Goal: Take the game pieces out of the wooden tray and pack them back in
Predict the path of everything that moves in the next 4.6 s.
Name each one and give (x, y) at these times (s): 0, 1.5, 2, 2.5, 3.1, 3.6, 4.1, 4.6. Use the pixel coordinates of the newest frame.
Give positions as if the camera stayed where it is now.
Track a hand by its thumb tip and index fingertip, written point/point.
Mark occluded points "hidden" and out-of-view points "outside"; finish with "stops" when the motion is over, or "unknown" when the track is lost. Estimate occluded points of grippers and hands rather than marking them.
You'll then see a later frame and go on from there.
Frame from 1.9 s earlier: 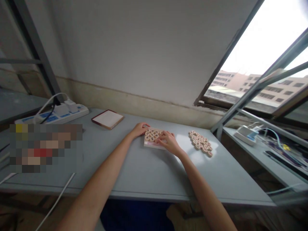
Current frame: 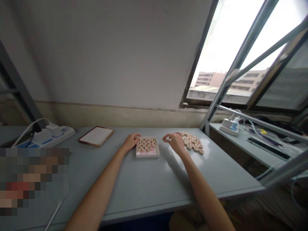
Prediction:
round wooden chess piece: (164, 140) (155, 148) stops
round wooden chess piece: hidden hidden (186, 141) (144, 147) (141, 151) stops
right hand: (164, 139)/(165, 139) (174, 139)/(176, 131) (186, 141)/(187, 140) (144, 148)/(145, 143) (144, 150)/(142, 146) (144, 151)/(142, 148) (147, 150)/(147, 149) (145, 151)/(144, 150)

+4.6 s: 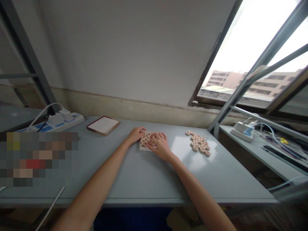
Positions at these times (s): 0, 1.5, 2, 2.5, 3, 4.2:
round wooden chess piece: hidden (194, 150) (194, 150) (186, 153) (160, 145) (154, 148)
right hand: (148, 145)/(148, 144) (153, 146)/(154, 139) (166, 146)/(165, 141) (189, 157)/(183, 151) (161, 148)/(160, 142) (186, 135)/(187, 131)

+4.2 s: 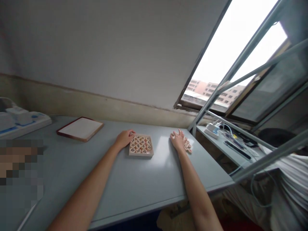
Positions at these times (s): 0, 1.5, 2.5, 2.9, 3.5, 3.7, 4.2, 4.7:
round wooden chess piece: (173, 137) (153, 142) (151, 149) (151, 150) stops
right hand: (173, 135)/(173, 132) (155, 147)/(153, 143) (152, 153)/(150, 150) (153, 153)/(153, 152) (152, 152)/(150, 151) (151, 146)/(149, 147) (152, 144)/(149, 146) (153, 143)/(150, 144)

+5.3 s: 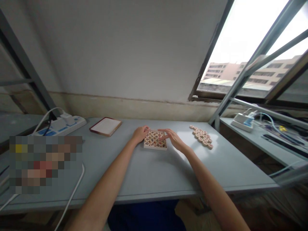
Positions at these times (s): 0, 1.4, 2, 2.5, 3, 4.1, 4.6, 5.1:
round wooden chess piece: hidden hidden (189, 129) (170, 129) (148, 132) stops
round wooden chess piece: hidden hidden hidden hidden hidden (188, 132) (154, 130) (153, 131)
left hand: (149, 130)/(149, 130) (149, 130)/(149, 130) (148, 128)/(148, 129) (146, 128)/(146, 131) (141, 124)/(142, 127) (148, 130)/(148, 131) stops
right hand: (168, 133)/(159, 140) (182, 128)/(179, 122) (190, 128)/(187, 130) (170, 127)/(172, 128) (150, 132)/(150, 130) (188, 130)/(191, 131) (156, 132)/(155, 129) (156, 133)/(155, 130)

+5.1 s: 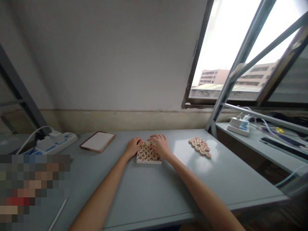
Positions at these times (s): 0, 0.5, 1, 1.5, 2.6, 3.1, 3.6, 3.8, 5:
round wooden chess piece: hidden hidden hidden hidden (175, 138) (152, 142) stops
right hand: (150, 145)/(148, 141) (149, 144)/(147, 143) (149, 144)/(152, 142) (149, 143)/(150, 144) (174, 136)/(175, 136) (154, 145)/(150, 142) (155, 144)/(156, 144) (155, 144)/(156, 145) (190, 141)/(188, 139)

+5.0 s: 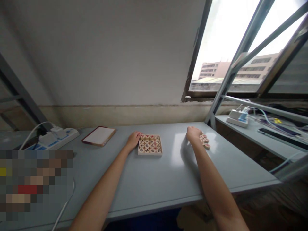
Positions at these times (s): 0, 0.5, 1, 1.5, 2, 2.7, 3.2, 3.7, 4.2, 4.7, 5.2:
round wooden chess piece: (188, 134) (160, 135) (158, 136) stops
round wooden chess piece: hidden hidden hidden hidden (190, 134) (188, 132) (142, 139) (144, 140) (144, 140) (145, 140) (142, 140)
right hand: (190, 134)/(187, 132) (160, 137)/(159, 134) (157, 139)/(157, 135) (157, 138)/(157, 135) (160, 137)/(159, 131) (191, 132)/(189, 133) (145, 142)/(141, 137) (146, 143)/(146, 143) (146, 141)/(147, 141) (147, 141)/(147, 141) (196, 131)/(201, 133)

